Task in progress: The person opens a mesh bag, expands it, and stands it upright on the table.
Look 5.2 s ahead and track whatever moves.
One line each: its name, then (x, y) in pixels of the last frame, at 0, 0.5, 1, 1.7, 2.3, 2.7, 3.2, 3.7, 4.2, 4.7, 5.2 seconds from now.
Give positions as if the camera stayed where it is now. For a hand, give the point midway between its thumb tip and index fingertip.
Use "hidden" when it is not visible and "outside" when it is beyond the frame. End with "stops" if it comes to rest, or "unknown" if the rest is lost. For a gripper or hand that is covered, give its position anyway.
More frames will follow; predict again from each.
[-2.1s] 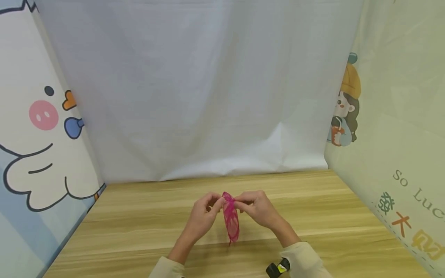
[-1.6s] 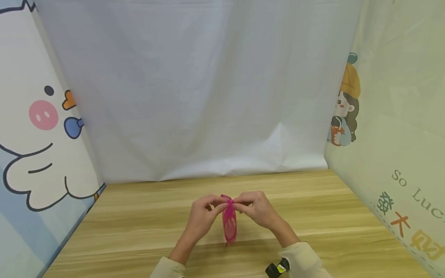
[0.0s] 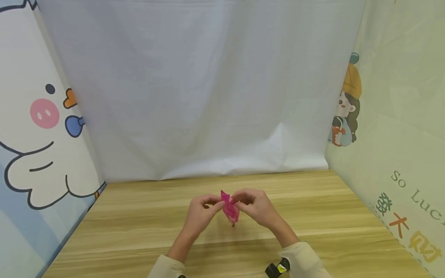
pink mesh drawstring bag: (231, 208) (229, 206) (227, 211) (228, 218) (234, 214) (233, 212) (232, 213) (231, 215) (236, 216) (233, 219) (231, 220)

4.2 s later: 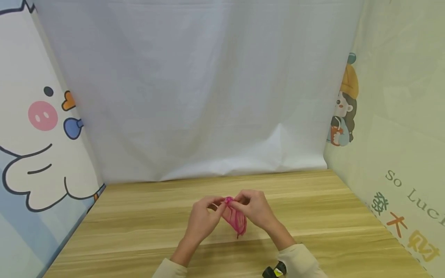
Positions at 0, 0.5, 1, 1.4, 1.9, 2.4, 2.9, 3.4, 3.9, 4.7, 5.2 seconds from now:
pink mesh drawstring bag: (234, 217) (231, 220) (230, 221) (228, 222) (228, 221) (229, 222) (227, 224) (232, 222) (229, 223) (230, 201) (226, 200)

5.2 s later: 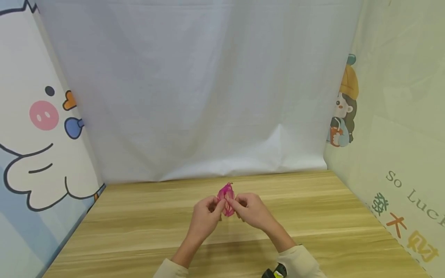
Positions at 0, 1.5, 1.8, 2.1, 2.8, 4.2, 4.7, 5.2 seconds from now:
pink mesh drawstring bag: (226, 200) (231, 212) (226, 209) (228, 211) (229, 219) (227, 223) (229, 222) (230, 221)
right hand: (229, 203) (229, 193) (227, 200) (229, 202) (225, 203) (227, 203) (224, 202) (229, 203)

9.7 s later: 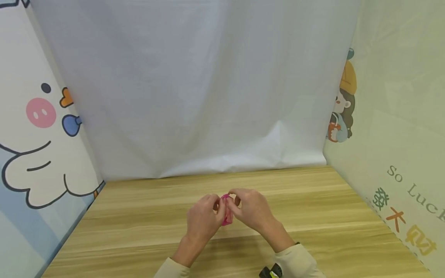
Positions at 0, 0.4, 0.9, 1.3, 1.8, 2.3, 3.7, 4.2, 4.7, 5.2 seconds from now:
pink mesh drawstring bag: (227, 209) (229, 212) (230, 201) (232, 193) (226, 195) (226, 190) (220, 189) (223, 187) (223, 188) (222, 191)
left hand: (219, 201) (223, 201) (224, 198) (218, 196) (215, 192) (214, 190) (212, 188) (215, 187) (211, 185) (211, 186)
right hand: (225, 194) (225, 197) (234, 189) (234, 188) (230, 192) (231, 192) (228, 188) stops

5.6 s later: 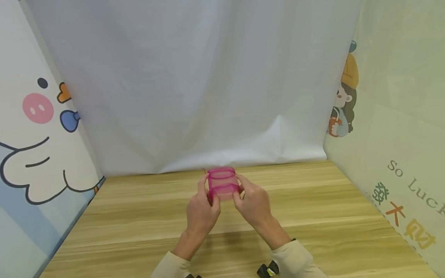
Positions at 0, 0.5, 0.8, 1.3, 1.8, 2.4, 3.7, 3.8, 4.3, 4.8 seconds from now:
pink mesh drawstring bag: (223, 184) (228, 177) (225, 177) (222, 177) (224, 181) (223, 180) (227, 208) stops
left hand: (210, 181) (213, 181) (213, 184) (208, 180) (211, 185) (211, 185) (213, 209) stops
right hand: (232, 180) (238, 174) (235, 176) (233, 177) (232, 185) (235, 180) (235, 209) stops

